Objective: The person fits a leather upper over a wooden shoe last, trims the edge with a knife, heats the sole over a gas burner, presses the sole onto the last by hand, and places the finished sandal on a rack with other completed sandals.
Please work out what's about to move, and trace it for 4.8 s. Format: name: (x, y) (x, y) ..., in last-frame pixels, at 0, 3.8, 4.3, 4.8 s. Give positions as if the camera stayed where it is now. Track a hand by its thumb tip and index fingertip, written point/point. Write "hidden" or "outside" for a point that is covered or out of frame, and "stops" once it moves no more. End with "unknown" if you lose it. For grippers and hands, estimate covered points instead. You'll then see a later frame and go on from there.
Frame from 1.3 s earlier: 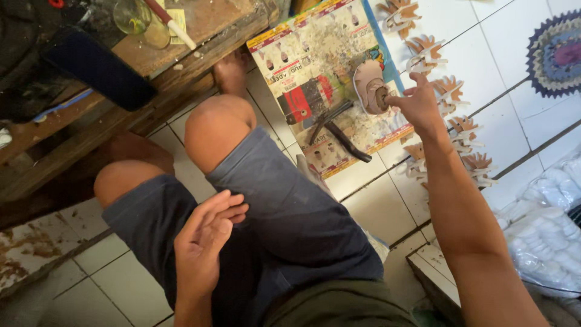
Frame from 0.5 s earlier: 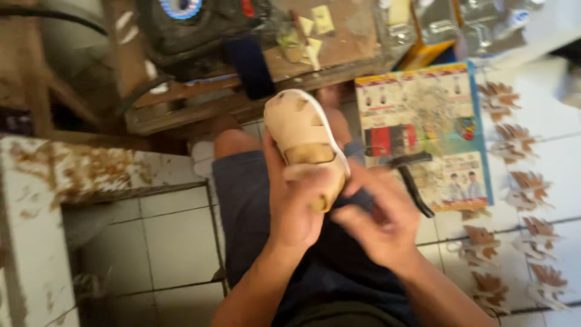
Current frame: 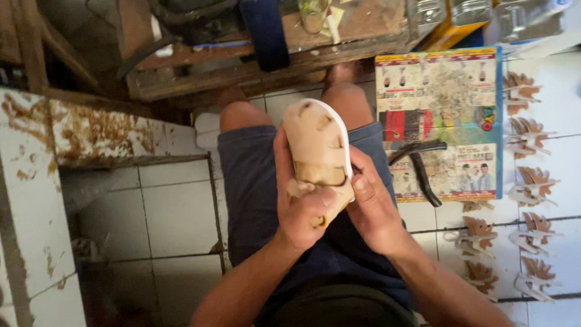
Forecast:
left hand: (322, 194)/(298, 119) (173, 270)/(138, 253) (285, 211)/(248, 177) (277, 217)/(265, 205)

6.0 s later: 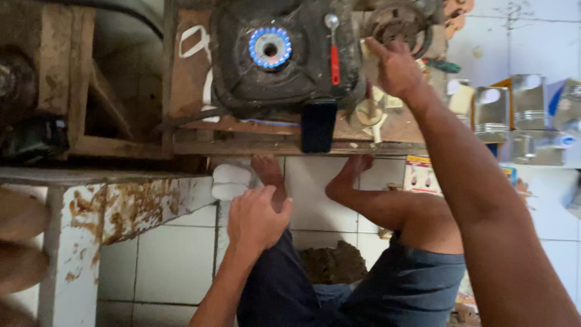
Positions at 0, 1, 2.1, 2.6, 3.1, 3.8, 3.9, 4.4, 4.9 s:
wooden work board covered in colorful printed paper: (454, 177) (454, 177) (454, 177) (454, 177) (454, 177) (454, 177) (454, 177) (454, 177) (510, 257)
left hand: (291, 200)/(274, 190) (297, 196)/(281, 190) (282, 204)/(271, 202) (262, 191)/(251, 177) (316, 212)/(300, 202) (438, 227)/(451, 219) (442, 233)/(456, 225) (426, 225)/(437, 208) (437, 246)/(442, 235)
right hand: (380, 64)/(367, 36) (388, 140)/(381, 127) (416, 222)/(425, 209) unknown

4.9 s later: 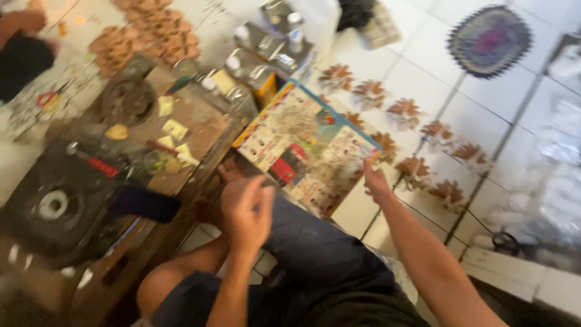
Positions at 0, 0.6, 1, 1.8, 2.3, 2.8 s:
wooden work board covered in colorful printed paper: (307, 147) (318, 155) (365, 146) (368, 157) (364, 166) (439, 224)
left hand: (267, 192)/(262, 183) (300, 171)/(294, 164) (294, 143)/(280, 139) (316, 150)/(324, 158) (355, 179)/(357, 171) (420, 248)/(421, 237)
right hand: (365, 156)/(365, 166) (380, 156)/(362, 175) (440, 155)/(421, 169) (428, 143)/(401, 149) (390, 145)/(389, 138) (448, 245)/(446, 233)

